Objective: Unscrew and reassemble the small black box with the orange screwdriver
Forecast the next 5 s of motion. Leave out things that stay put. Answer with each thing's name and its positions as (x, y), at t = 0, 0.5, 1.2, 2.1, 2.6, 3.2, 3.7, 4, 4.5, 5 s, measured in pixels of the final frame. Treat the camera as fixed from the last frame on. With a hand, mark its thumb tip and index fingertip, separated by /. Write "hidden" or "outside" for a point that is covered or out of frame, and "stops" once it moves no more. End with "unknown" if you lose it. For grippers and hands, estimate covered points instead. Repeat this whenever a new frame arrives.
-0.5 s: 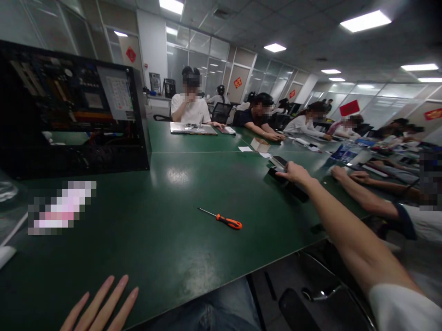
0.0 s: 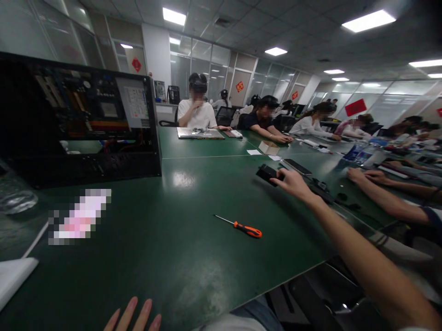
orange and black screwdriver: (243, 228) (243, 228) (246, 219) (240, 209) (243, 205) (239, 203) (235, 207) (233, 215) (219, 208) (221, 202)
small black box: (268, 175) (223, 206) (216, 228) (209, 234) (211, 234) (210, 235) (211, 235) (211, 235) (205, 240) (206, 238)
right hand: (271, 180)/(277, 180) (229, 213)/(234, 209) (245, 221)/(239, 212) (238, 194)/(239, 197) (243, 187)/(245, 195) (241, 183)/(242, 192) (231, 195)/(228, 193) (226, 212)/(223, 210) (209, 207)/(212, 176) (220, 198)/(225, 181)

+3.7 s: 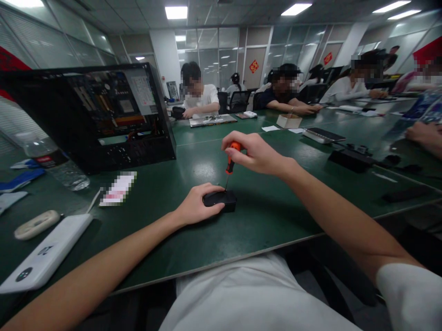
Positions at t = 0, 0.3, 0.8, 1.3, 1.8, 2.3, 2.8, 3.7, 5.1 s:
orange and black screwdriver: (231, 163) (227, 167) (217, 164) (221, 161) (220, 160) (219, 161) (220, 162) (216, 172) (219, 177)
small black box: (220, 201) (219, 202) (206, 207) (208, 208) (207, 207) (207, 206) (206, 206) (201, 205) (202, 206)
left hand: (223, 205)/(226, 193) (222, 205)/(225, 193) (215, 211)/(218, 197) (218, 210)/(220, 196) (218, 210)/(220, 196) (218, 211)/(220, 196) (218, 212)/(219, 196) (215, 214)/(218, 200) (216, 213)/(217, 200)
right hand: (226, 152)/(224, 152) (220, 165)/(218, 165) (206, 165)/(206, 136) (218, 158)/(220, 141) (213, 166)/(217, 140) (214, 168)/(216, 142) (214, 170)/(218, 143) (211, 177)/(216, 149) (211, 184)/(219, 156)

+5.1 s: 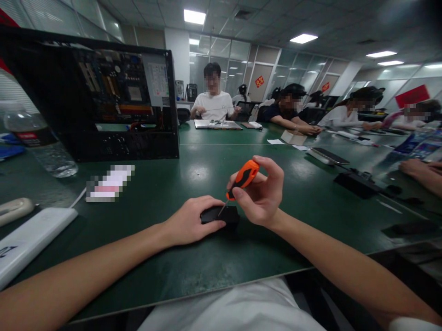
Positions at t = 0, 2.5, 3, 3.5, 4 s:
orange and black screwdriver: (239, 185) (231, 183) (233, 185) (232, 187) (222, 184)
smartphone with lit screen: (110, 184) (110, 184) (105, 181) (99, 178) (100, 182)
left hand: (224, 225)/(226, 210) (103, 187)/(76, 174) unknown
right hand: (233, 193)/(253, 162) (228, 194)/(234, 163) (229, 198)/(235, 166) (228, 205)/(234, 171) (213, 188)/(208, 178)

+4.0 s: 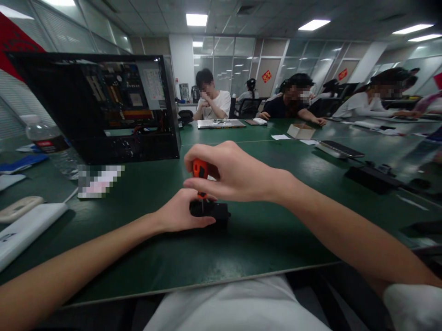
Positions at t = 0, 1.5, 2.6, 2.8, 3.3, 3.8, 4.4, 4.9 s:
orange and black screwdriver: (201, 181) (259, 190) (242, 192) (238, 193) (238, 191) (240, 191) (231, 193) (230, 191)
flat black box lid: hidden (211, 208) (210, 207) (208, 204) (209, 202) (209, 202) (210, 202) (192, 190)
left hand: (214, 220)/(215, 204) (218, 219)/(219, 204) (212, 218)/(213, 199) (205, 215)/(207, 201) (210, 212)/(209, 199) (210, 212)/(209, 199) (211, 215)/(211, 200) (196, 184)/(193, 197)
right hand: (192, 184)/(187, 175) (257, 198)/(253, 196) (240, 201)/(235, 198) (236, 201)/(232, 198) (236, 197)/(233, 193) (236, 198)/(230, 195) (230, 200)/(222, 197) (232, 194)/(227, 188)

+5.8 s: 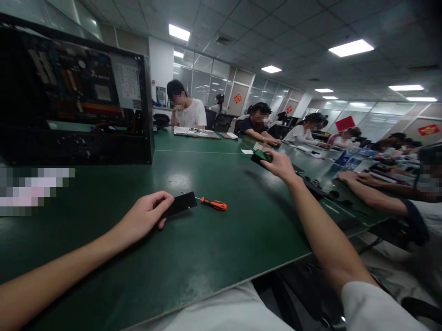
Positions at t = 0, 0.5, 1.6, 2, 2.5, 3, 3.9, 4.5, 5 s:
small black box: (262, 158) (283, 174) stops
flat black box lid: (180, 203) (188, 214) hidden hidden hidden hidden hidden hidden hidden
left hand: (177, 198)/(175, 208) (185, 209)/(185, 215) (206, 304)/(223, 244) (180, 329)/(231, 268) (180, 323)/(231, 270) (178, 322)/(230, 269) (178, 311)/(232, 278) (178, 313)/(233, 277) (176, 313)/(232, 277)
right hand: (260, 162)/(262, 156) (276, 166)/(277, 166) (286, 169)/(289, 168) (284, 174)/(287, 172) stops

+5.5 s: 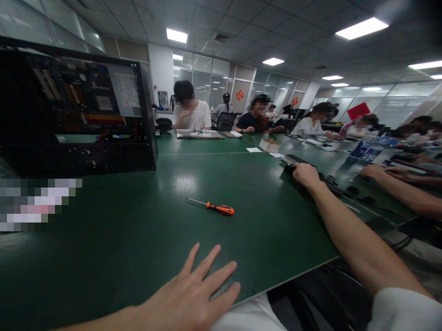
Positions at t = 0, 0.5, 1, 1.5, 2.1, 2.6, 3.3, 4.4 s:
orange and black screwdriver: (215, 208) (215, 208) (215, 208) (215, 208) (218, 178) (212, 185) (215, 185) (220, 183)
small black box: hidden (326, 189) (231, 199) (198, 226) stops
left hand: (204, 309)/(245, 295) (209, 313)/(249, 300) (190, 239)/(186, 197) (202, 236)/(202, 211) (205, 230)/(209, 214) stops
right hand: (291, 171)/(292, 168) (316, 180)/(328, 180) (240, 207)/(243, 198) (222, 212)/(219, 199) (216, 178)/(213, 172) (213, 187)/(208, 185) (211, 189)/(211, 184) (219, 185)/(218, 184)

